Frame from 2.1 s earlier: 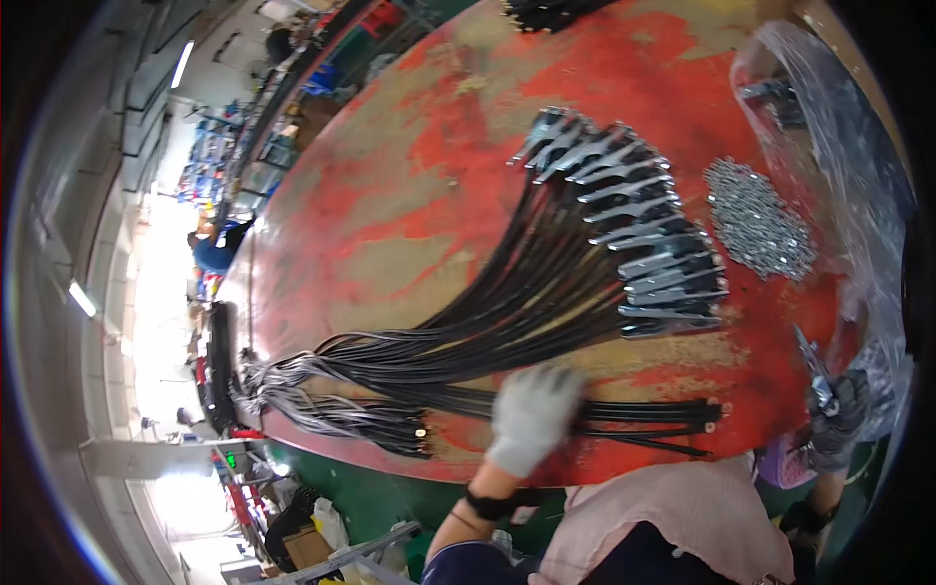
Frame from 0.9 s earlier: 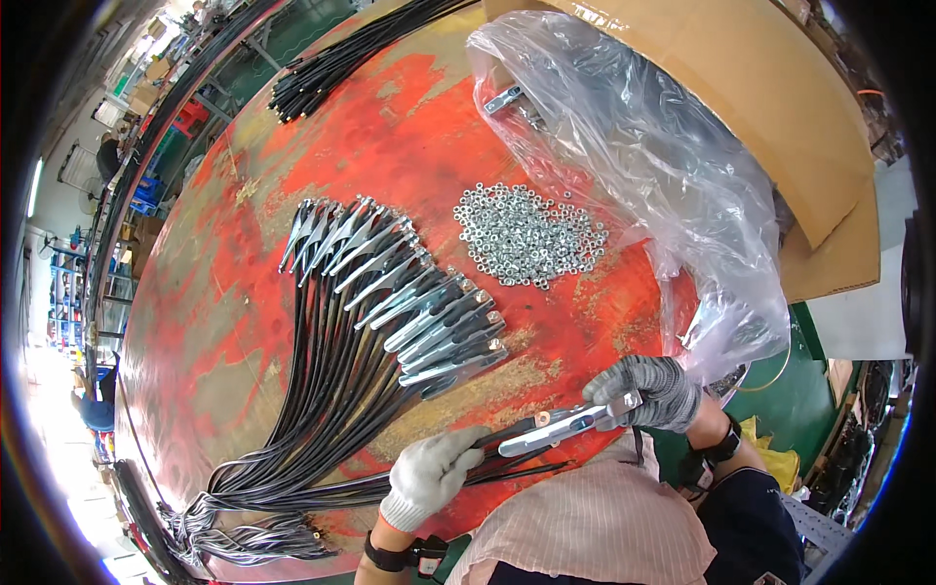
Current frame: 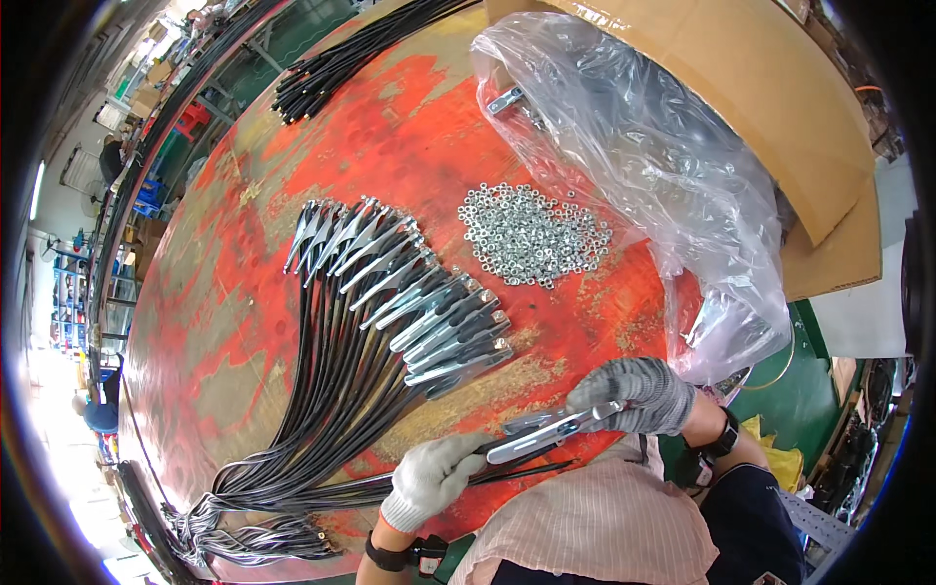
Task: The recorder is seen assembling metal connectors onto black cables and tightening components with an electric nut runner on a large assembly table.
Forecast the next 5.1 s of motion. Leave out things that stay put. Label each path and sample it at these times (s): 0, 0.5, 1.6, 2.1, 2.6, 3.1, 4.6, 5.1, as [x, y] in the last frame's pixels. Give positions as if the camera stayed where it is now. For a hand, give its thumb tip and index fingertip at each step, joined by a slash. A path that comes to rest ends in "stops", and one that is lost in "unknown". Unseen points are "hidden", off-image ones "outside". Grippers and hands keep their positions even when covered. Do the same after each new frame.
silver metal spring clamp: [556, 429] [517, 469] [500, 438] [502, 399] [504, 399] [507, 395] [489, 376] [495, 392]
black cable with ring terminal: [360, 486] [362, 478] [359, 482] [370, 463] [372, 461] [368, 464] [366, 479] [364, 471]
small silver nut: hidden hidden hidden hidden [599, 276] [545, 372] hidden [534, 368]
left hand: [472, 459]/[483, 441] [484, 473]/[493, 456] [480, 463]/[475, 434] [494, 414]/[519, 386] [499, 412]/[524, 385] [499, 411]/[524, 380] [497, 397]/[510, 367] [498, 403]/[517, 374]
right hand: [591, 429]/[584, 413] [540, 455]/[527, 443] [541, 394]/[519, 400] [564, 347]/[553, 319] [600, 287]/[601, 271] [553, 382]/[549, 368] [527, 359]/[518, 348] [540, 374]/[543, 359]

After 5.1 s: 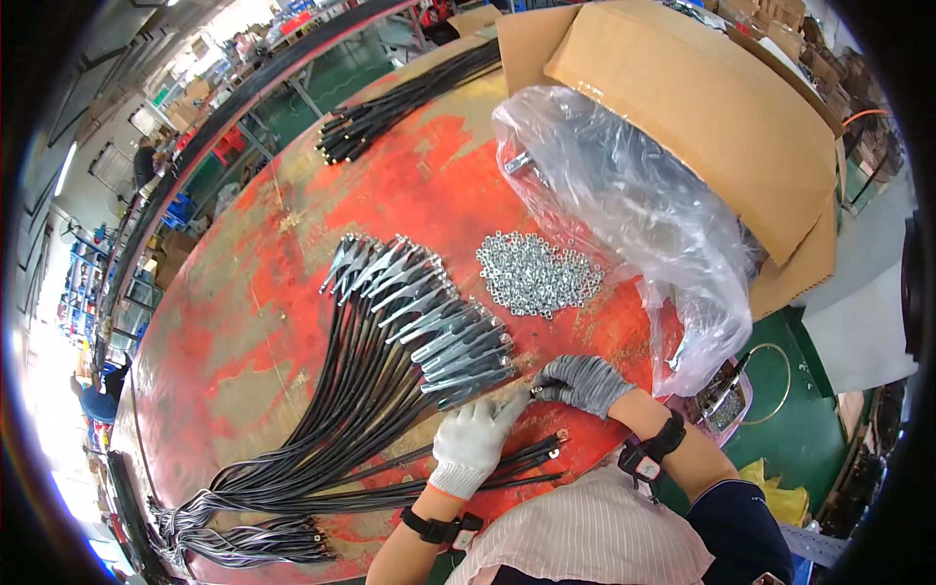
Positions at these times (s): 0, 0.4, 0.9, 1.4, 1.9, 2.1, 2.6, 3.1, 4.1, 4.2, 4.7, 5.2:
silver metal spring clamp: [499, 408] [502, 410] [501, 410] [503, 410] [501, 408] [503, 409] [495, 380] [471, 370] stops
silver metal spring clamp: hidden hidden hidden hidden hidden hidden hidden [679, 357] [631, 369] [633, 376] [547, 441] [519, 470]
black cable with ring terminal: [373, 469] [375, 464] [375, 463] [375, 464] [374, 464] [380, 461] [374, 447] hidden hidden hidden hidden hidden
small silver nut: [534, 390] [536, 396] [535, 395] [537, 393] [537, 395] [537, 395] [525, 372] hidden hidden hidden hidden hidden
left hand: [500, 419]/[518, 393] [501, 423]/[522, 397] [498, 422]/[521, 396] [499, 422]/[522, 396] [500, 422]/[521, 395] [501, 422]/[521, 399] [494, 394]/[491, 358] [467, 422]/[458, 383] [466, 460]/[458, 437] [484, 449]/[479, 427] [480, 462]/[485, 446] [487, 476]/[492, 460]
right hand: [539, 395]/[542, 384] [545, 401]/[541, 390] [540, 399]/[546, 388] [530, 408]/[536, 381] [552, 413]/[548, 385] [561, 422]/[559, 408] [687, 387]/[693, 366] [694, 377]/[699, 356] [648, 376]/[668, 340] [656, 385]/[664, 349] [575, 441]/[563, 420] [541, 464]/[533, 446]

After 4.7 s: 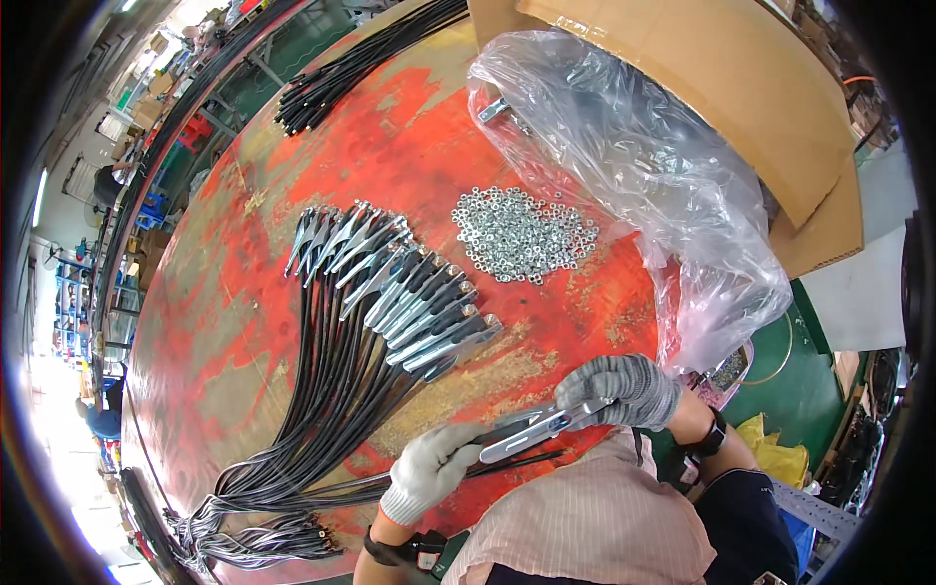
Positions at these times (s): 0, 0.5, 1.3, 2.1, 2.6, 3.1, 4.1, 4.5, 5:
silver metal spring clamp: [546, 426] [516, 458] [488, 443] [495, 434] [497, 389] [498, 388] [495, 390] [495, 387] [469, 354]
black cable with ring terminal: [358, 481] [354, 478] [352, 480] [354, 474] [367, 455] [373, 452] [370, 453] [369, 450] [354, 446]
small silver nut: hidden hidden hidden hidden hidden [552, 285] [531, 370] [533, 367] [507, 344]
left hand: [474, 449]/[479, 430] [483, 466]/[487, 447] [474, 463]/[472, 444] [477, 463]/[477, 437] [490, 400]/[507, 374] [497, 403]/[517, 374] [498, 402]/[517, 372] [497, 402]/[517, 373] [478, 377]/[491, 354]
right hand: [577, 423]/[562, 402] [541, 452]/[530, 433] [525, 430]/[499, 415] [524, 386]/[504, 397] [531, 364]/[521, 362] [546, 294]/[557, 276] [538, 388]/[531, 360] [558, 390]/[549, 370] [559, 307]/[549, 276]

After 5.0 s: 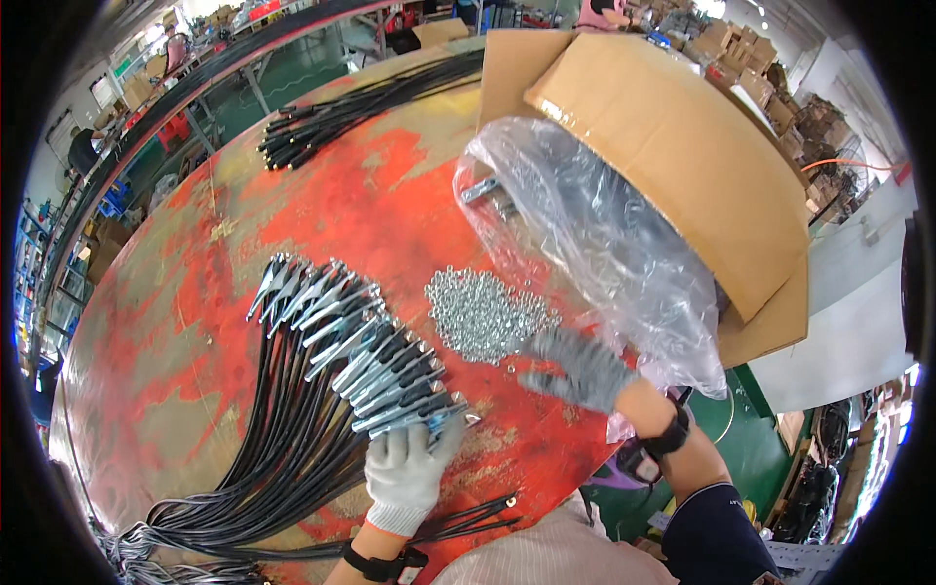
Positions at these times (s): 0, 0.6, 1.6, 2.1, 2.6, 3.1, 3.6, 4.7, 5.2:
silver metal spring clamp: hidden hidden [579, 382] [559, 478] [498, 503] [474, 519] [451, 512] [448, 501] [454, 469]
black cable with ring terminal: hidden hidden [298, 552] [319, 538] [320, 545] [317, 535] [311, 539] [314, 538] [315, 527]
left hand: [441, 447]/[455, 426] [429, 480]/[423, 446] [390, 549]/[392, 538] [440, 504]/[435, 489] [429, 522]/[435, 508] [442, 532]/[443, 517] [418, 533]/[426, 513] [435, 520]/[433, 495] [451, 489]/[453, 457]
right hand: [526, 388]/[516, 358] [561, 258]/[563, 249] [611, 392]/[617, 360] [581, 478]/[574, 452] [526, 490]/[508, 479] [493, 517]/[479, 501] [491, 503]/[465, 483] [483, 459]/[466, 459] [487, 446]/[471, 442]

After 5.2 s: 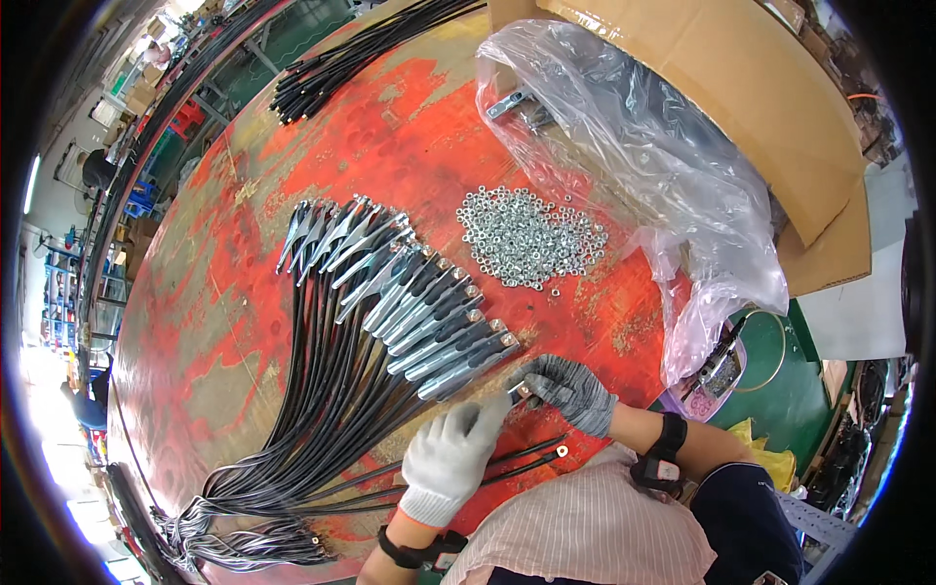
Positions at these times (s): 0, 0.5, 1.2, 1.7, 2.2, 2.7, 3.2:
silver metal spring clamp: [494, 409] [493, 408] [493, 410] [492, 409] [492, 407] [493, 405] [473, 381]
black cable with ring terminal: [351, 481] [365, 472] [366, 470] [365, 469] [364, 470] [365, 469] [354, 463]
small silver nut: hidden [557, 293] [534, 385] [529, 386] [530, 385] [529, 383] [511, 368]
left hand: [492, 432]/[493, 397] [489, 420]/[510, 391] [492, 421]/[513, 390] [494, 421]/[513, 391] [491, 420]/[510, 391] [493, 418]/[513, 388] [475, 390]/[476, 365]
right hand: [528, 383]/[512, 379] [557, 303]/[562, 289] [544, 401]/[538, 382] [537, 396]/[536, 381] [526, 409]/[527, 375] [560, 405]/[554, 393] [685, 234]/[682, 218]

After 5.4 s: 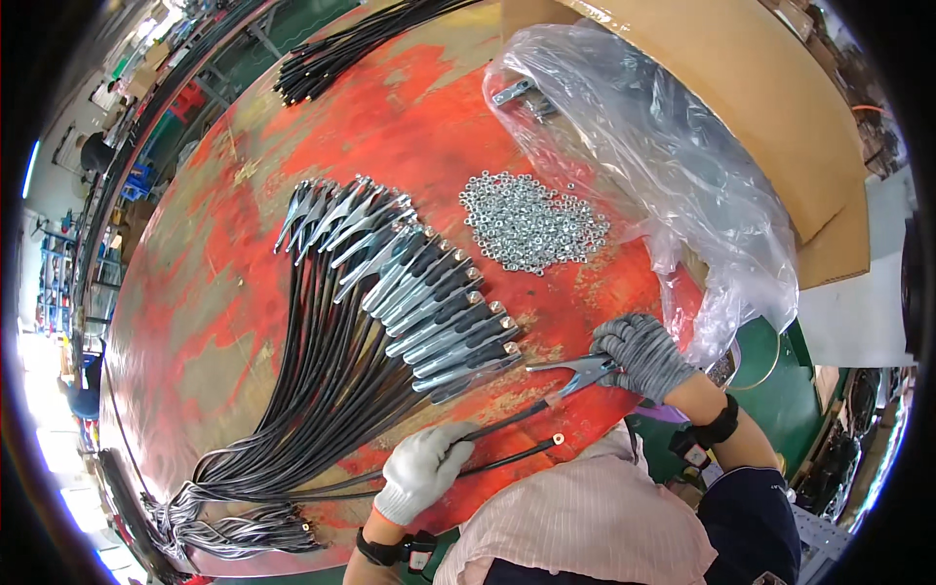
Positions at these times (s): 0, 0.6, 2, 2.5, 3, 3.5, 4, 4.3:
silver metal spring clamp: [582, 370] [588, 413] [516, 466] [513, 466] [486, 449] [487, 446] [496, 399] [501, 395]
black cable with ring terminal: [358, 480] [360, 484] [348, 474] [350, 477] [341, 476] [345, 478] [364, 454] [367, 448]
left hand: [475, 450]/[474, 433] [474, 442]/[477, 424] [486, 479]/[478, 463] [488, 475]/[485, 462] [458, 477]/[462, 457] [474, 462]/[474, 446] [489, 407]/[506, 385] [496, 406]/[521, 385]
right hand: [606, 384]/[597, 348] [617, 417]/[609, 393] [538, 456]/[520, 435] [533, 463]/[516, 445] [527, 438]/[500, 420] [532, 394]/[506, 401] [535, 372]/[516, 371] [574, 302]/[577, 283]

